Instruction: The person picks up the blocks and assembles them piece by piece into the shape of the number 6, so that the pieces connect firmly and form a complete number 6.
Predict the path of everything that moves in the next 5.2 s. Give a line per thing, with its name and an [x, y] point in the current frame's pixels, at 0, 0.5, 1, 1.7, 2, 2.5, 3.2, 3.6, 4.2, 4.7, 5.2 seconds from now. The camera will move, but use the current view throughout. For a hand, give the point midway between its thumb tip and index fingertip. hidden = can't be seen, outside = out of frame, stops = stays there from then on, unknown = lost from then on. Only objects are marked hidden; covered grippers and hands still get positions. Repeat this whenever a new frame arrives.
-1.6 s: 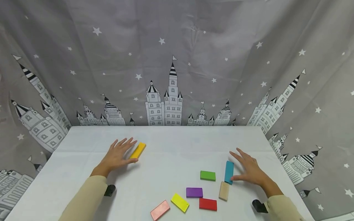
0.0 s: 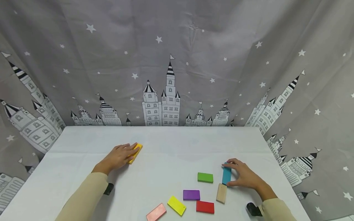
blue block: [227, 174] [227, 174] [226, 171] [213, 158] [202, 153] [184, 145] [166, 140] [160, 140] [151, 140] stops
right hand: [216, 174] [216, 176] [216, 174] [203, 158] [193, 153] [175, 146] [157, 141] [151, 140] [143, 140] [140, 141] [141, 142]

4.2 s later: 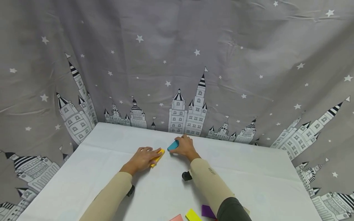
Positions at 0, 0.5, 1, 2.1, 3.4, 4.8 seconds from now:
right hand: [166, 145] [164, 145] [164, 147] [160, 146] [183, 151] [215, 189]

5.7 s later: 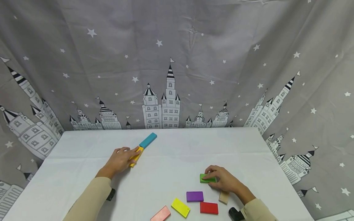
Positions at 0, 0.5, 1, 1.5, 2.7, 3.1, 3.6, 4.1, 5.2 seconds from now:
green block: [207, 178] [205, 177] [199, 173] [184, 169] [148, 172] [142, 173] [138, 172] stops
right hand: [198, 181] [196, 179] [189, 175] [175, 171] [140, 175] [135, 176] [129, 175] [127, 175] [138, 170]

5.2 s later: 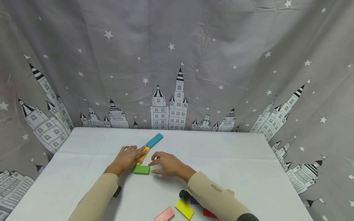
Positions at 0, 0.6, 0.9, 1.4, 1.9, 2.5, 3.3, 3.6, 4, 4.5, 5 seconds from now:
purple block: [194, 201] [194, 201] [194, 201] [194, 201] [201, 199] [201, 198] [191, 186] [186, 183] [180, 181] [177, 181] [175, 181]
right hand: [144, 169] [172, 176] [181, 184] [188, 197] [190, 202] [189, 200] [179, 189] [174, 185] [170, 184] [167, 182] [165, 181]

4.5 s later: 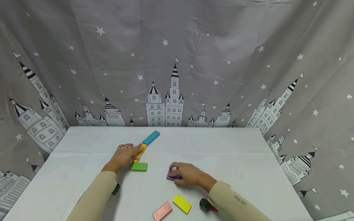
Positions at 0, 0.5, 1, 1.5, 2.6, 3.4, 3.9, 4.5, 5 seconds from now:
purple block: [174, 176] [171, 176] [163, 174] [158, 171] [155, 168] stops
right hand: [164, 178] [162, 177] [154, 175] [149, 172] [145, 169] [144, 169] [144, 169] [171, 165] [195, 177]

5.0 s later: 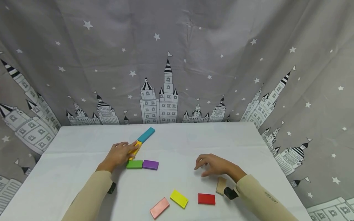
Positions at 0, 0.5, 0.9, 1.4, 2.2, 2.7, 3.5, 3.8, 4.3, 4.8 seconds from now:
natural wood block: [221, 186] [221, 186] [221, 186] [217, 185] [195, 178] [182, 175] [166, 172] stops
right hand: [191, 173] [208, 188] [214, 192] [209, 190] [187, 182] [175, 178] [158, 175] [155, 173] [156, 175] [159, 174]

